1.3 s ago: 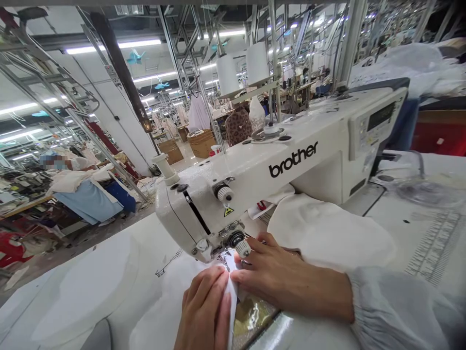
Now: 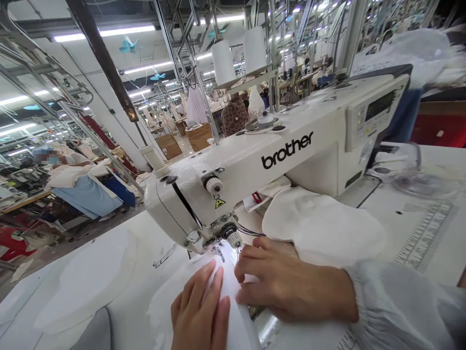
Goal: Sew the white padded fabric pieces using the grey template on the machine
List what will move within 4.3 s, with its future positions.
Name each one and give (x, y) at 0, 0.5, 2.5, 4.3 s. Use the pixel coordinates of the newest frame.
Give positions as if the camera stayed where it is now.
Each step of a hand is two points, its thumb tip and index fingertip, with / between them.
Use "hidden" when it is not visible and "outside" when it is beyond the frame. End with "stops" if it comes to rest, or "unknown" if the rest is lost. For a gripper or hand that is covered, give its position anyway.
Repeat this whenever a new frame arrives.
white padded fabric piece: (323, 226) (323, 226) (323, 226) (329, 236)
left hand: (220, 295)/(222, 270) (215, 290)/(219, 265) (114, 270)/(107, 264) (285, 255)/(304, 259)
right hand: (247, 291)/(245, 298) (246, 291)/(247, 298) (240, 281)/(231, 293) (339, 257)/(334, 271)

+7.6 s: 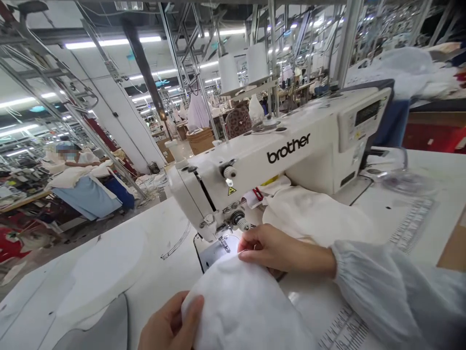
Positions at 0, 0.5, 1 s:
white padded fabric piece: (244, 311) (240, 318) (245, 338)
right hand: (240, 256)/(240, 258) (233, 250)/(236, 255) (231, 252)/(235, 256)

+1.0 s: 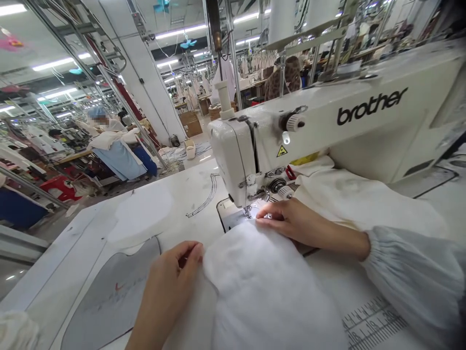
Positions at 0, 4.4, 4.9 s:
white padded fabric piece: (266, 292) (279, 304) (261, 301)
right hand: (257, 220)/(259, 225) outside outside

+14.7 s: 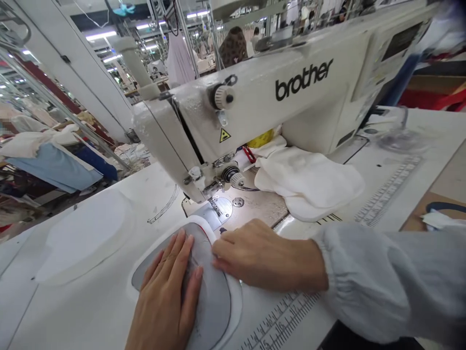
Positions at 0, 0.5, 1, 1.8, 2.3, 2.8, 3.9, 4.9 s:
white padded fabric piece: (186, 287) (187, 274) (188, 274) (184, 260) (187, 254) (183, 298) (194, 242) (195, 237)
grey template: (186, 287) (184, 276) (188, 274) (183, 262) (189, 255) (183, 298) (193, 241) (194, 237)
left hand: (197, 271)/(193, 239) (191, 274)/(193, 238) (190, 274)/(191, 238) (182, 229)/(181, 211) (183, 230)/(187, 229) (190, 249)/(196, 234) (212, 222)/(206, 211) (208, 223)/(203, 209)
right hand: (216, 265)/(226, 261) (251, 296)/(239, 288) (252, 293)/(231, 287) unknown

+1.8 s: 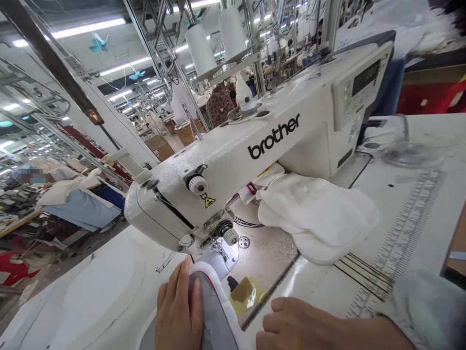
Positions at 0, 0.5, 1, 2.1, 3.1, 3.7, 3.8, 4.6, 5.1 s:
white padded fabric piece: (193, 321) (196, 312) outside (202, 298) (202, 291) (198, 290) (198, 290) (192, 290) (187, 293)
grey template: (193, 323) (198, 314) outside (200, 298) (201, 292) (196, 290) (195, 290) (189, 290) (183, 294)
left hand: (189, 280)/(188, 258) (190, 282)/(196, 279) (198, 309)/(204, 287) (219, 269)/(213, 254) (216, 269)/(210, 252) (225, 286)/(232, 272) (222, 280)/(228, 267) (215, 272)/(224, 264) (215, 277)/(225, 264)

